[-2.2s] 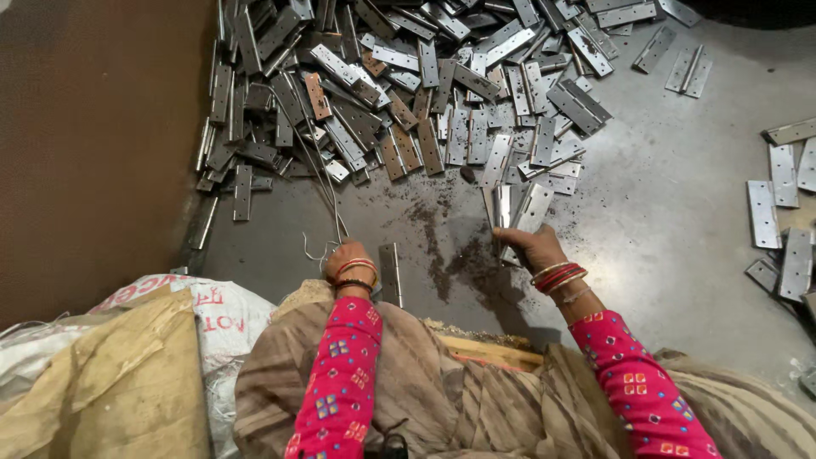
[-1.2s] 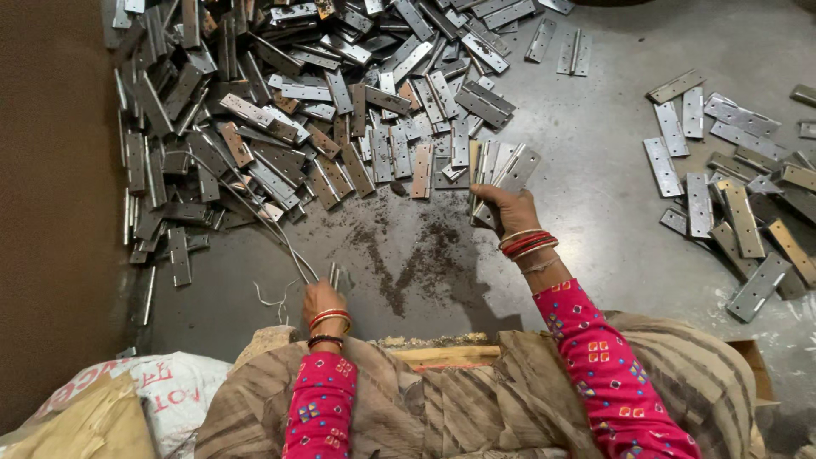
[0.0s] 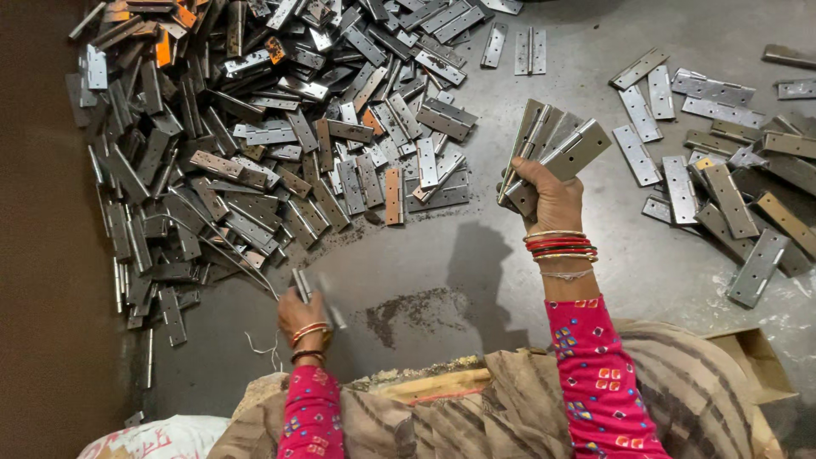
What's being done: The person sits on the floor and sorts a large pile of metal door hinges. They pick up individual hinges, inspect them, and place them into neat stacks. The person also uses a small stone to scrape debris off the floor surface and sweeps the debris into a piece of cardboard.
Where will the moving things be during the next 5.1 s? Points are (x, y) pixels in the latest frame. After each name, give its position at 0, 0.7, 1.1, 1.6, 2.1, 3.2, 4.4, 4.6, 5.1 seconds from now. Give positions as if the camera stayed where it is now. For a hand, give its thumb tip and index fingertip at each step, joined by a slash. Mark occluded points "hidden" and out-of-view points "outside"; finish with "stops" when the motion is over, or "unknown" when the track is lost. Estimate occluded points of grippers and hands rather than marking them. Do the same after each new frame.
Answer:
bent wire hook tool: (242, 265) (242, 265) (242, 265) (242, 265) (242, 265) (242, 265) (258, 250) (212, 268) (186, 267)
small bunch of steel hinges: (551, 150) (544, 160) (531, 161) (536, 162) (511, 190) (413, 218) hidden hidden hidden
folded steel hinge: (303, 287) (316, 295) (370, 211) (281, 294) (339, 278) (400, 207) hidden hidden hidden
left hand: (318, 286)/(296, 287) (331, 305)/(313, 304) (383, 220)/(366, 217) (302, 294)/(288, 305) (345, 288)/(329, 285) (403, 219)/(393, 215) (312, 292)/(290, 287) (274, 299)/(252, 297) (265, 277)/(261, 284)
right hand: (522, 160)/(526, 156) (516, 164)/(523, 161) (505, 170)/(510, 167) (509, 170)/(513, 169) (486, 198)/(495, 187) (422, 207)/(401, 223) (562, 157)/(573, 153) (449, 216)/(453, 209) (368, 298)/(377, 286)

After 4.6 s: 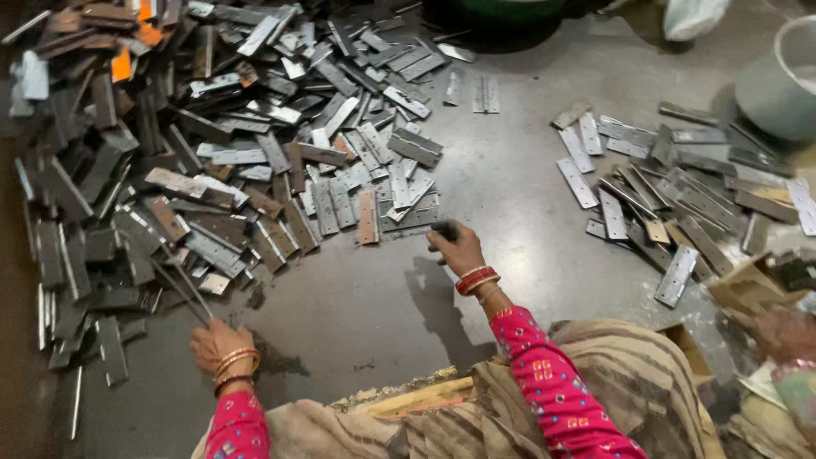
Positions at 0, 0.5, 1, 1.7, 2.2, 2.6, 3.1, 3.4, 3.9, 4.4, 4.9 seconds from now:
bent wire hook tool: (186, 289) (172, 281) (286, 264) (172, 183) (233, 205) (334, 264) (238, 167) (263, 201) (353, 238) (333, 203) (384, 261)
left hand: (241, 328)/(216, 327) (233, 304)/(226, 313) (343, 298)/(346, 296) (235, 261)/(224, 259) (222, 271)/(208, 271) (289, 295)/(263, 293) (298, 298)/(282, 285) (304, 295)/(281, 285) (308, 297)/(285, 288) (332, 301)/(304, 284) (334, 313)/(303, 287)
right hand: (431, 233)/(433, 228) (357, 312)/(362, 302) (328, 330)/(327, 319) (266, 220)/(231, 195) (312, 235)/(297, 223) (420, 314)/(400, 289) (302, 203)/(281, 185) (343, 242)/(312, 220) (396, 282)/(386, 254) (385, 261)/(371, 234) (414, 316)/(408, 282)

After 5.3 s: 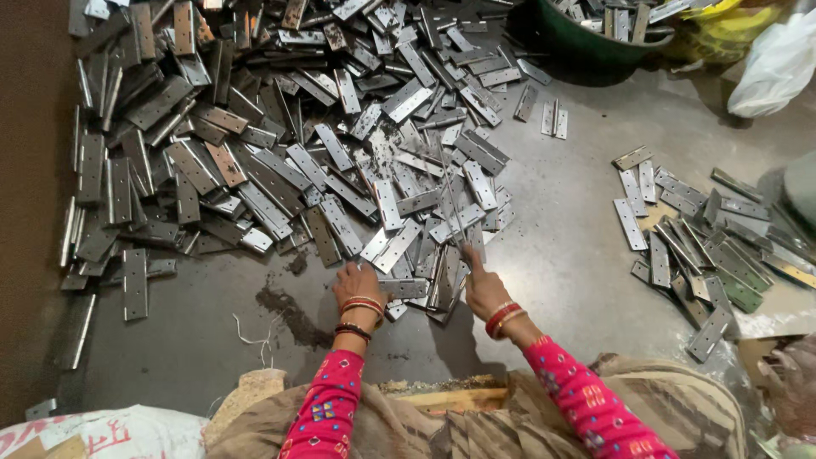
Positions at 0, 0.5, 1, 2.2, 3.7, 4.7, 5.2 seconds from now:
bent wire hook tool: (454, 214) (509, 208) (528, 201) stops
stack of steel hinges: hidden (412, 292) (419, 273) (419, 279) (422, 275) (438, 282) (452, 290)
left hand: (390, 299)/(364, 271) (400, 306)/(389, 286) (386, 253)/(370, 243) (414, 296)/(394, 294) (412, 292)/(401, 262) (429, 303)/(419, 268) (441, 312)/(430, 258)
right hand: (469, 275)/(467, 246) (488, 274)/(505, 258) (436, 285)/(457, 289) (429, 286)/(447, 280) (423, 300)/(425, 272) (436, 305)/(437, 267) (446, 313)/(448, 265)

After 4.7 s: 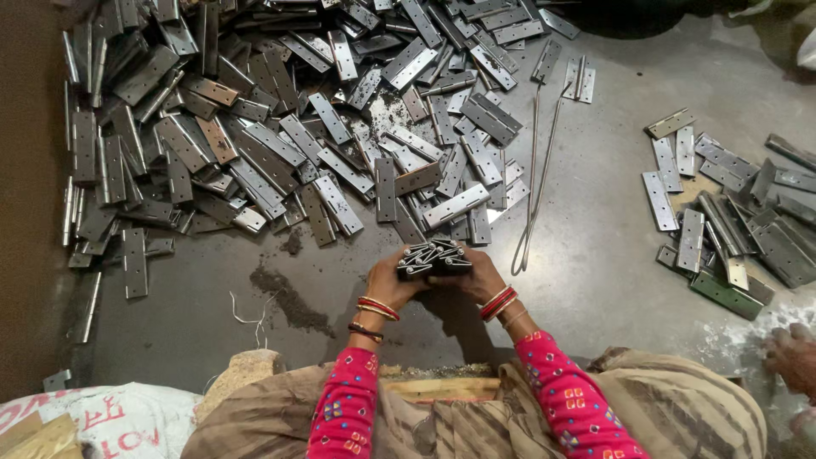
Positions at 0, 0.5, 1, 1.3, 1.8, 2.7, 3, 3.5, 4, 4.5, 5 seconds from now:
stack of steel hinges: (432, 260) (444, 270) (457, 246) (457, 267) (480, 249) (454, 296) (524, 240) (765, 202) (746, 201) stops
left hand: (427, 280)/(417, 243) (438, 289)/(427, 234) (450, 270)/(442, 228) (453, 284)/(447, 237) (467, 274)/(458, 219) (471, 275)/(450, 249) (507, 264)/(493, 224) (458, 256)/(451, 228) (413, 239)/(395, 221) (408, 179)/(381, 148) (420, 202)/(410, 182)
right hand: (434, 282)/(435, 242) (442, 290)/(447, 241) (466, 265)/(466, 224) (455, 286)/(459, 237) (477, 270)/(485, 225) (458, 263)/(450, 256) (561, 220)/(544, 215) (802, 190)/(779, 195) (498, 199)/(519, 193) (486, 160)/(501, 133) (475, 180)/(488, 174)

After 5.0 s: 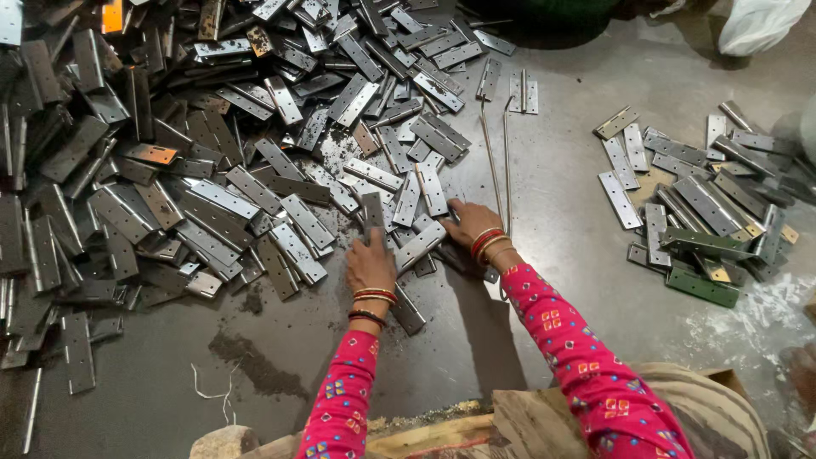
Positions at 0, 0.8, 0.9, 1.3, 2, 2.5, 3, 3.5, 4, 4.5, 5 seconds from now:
stack of steel hinges: (414, 236) (419, 260) (419, 265) (409, 246) (382, 198) (382, 226) (386, 224) (403, 287) (437, 282) (434, 294) (429, 340)
left hand: (387, 251)/(373, 231) (399, 285)/(389, 266) (409, 298)/(396, 273) (382, 267)/(366, 260) (377, 214)/(354, 229) (389, 240)/(377, 234) (389, 261)/(369, 236) (396, 301)/(385, 268) (414, 312)/(406, 259) (418, 308)/(412, 271) (415, 342)/(421, 307)
right hand: (441, 221)/(453, 211) (428, 285)/(457, 246) (432, 281)/(457, 249) (434, 254)/(453, 246) (394, 205)/(413, 191) (388, 224)/(399, 212) (403, 246)/(406, 208) (406, 312)/(405, 269) (435, 322)/(435, 260) (430, 315)/(431, 283) (433, 366)/(427, 310)

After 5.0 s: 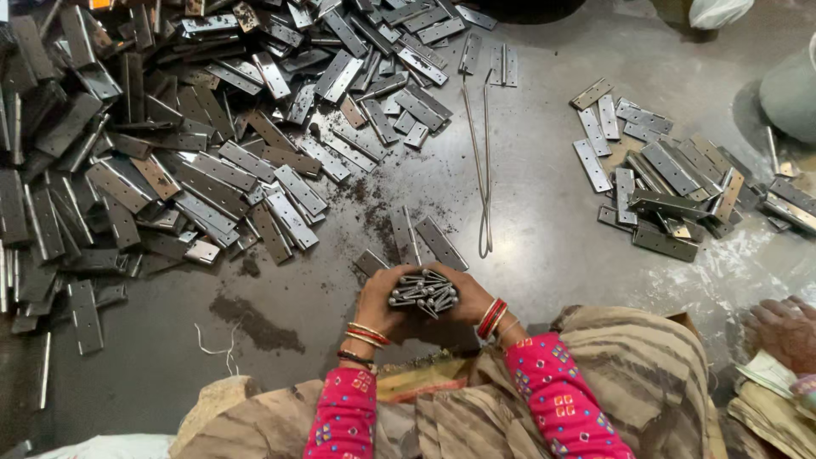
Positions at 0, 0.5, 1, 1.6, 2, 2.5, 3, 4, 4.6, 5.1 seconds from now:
stack of steel hinges: (423, 292) (432, 267) (417, 275) (430, 260) (424, 291) (555, 201) (679, 173) hidden hidden hidden
loose handful of steel hinges: hidden hidden hidden hidden hidden hidden hidden (252, 196) (218, 170) (248, 202)
left hand: (410, 295)/(415, 261) (410, 287)/(400, 246) (407, 291)/(401, 261) (422, 283)/(413, 252) (444, 281)/(421, 271) (567, 236)/(550, 213) (443, 276)/(440, 247) (214, 225)/(192, 230) (219, 181)/(191, 197) (251, 222)/(234, 224)
right hand: (427, 315)/(421, 265) (429, 297)/(427, 245) (418, 298)/(419, 258) (427, 284)/(433, 243) (438, 266)/(421, 269) (561, 207)/(544, 198) (710, 164)/(683, 184) (295, 194)/(312, 171) (221, 170)/(244, 147) (252, 199)/(270, 185)

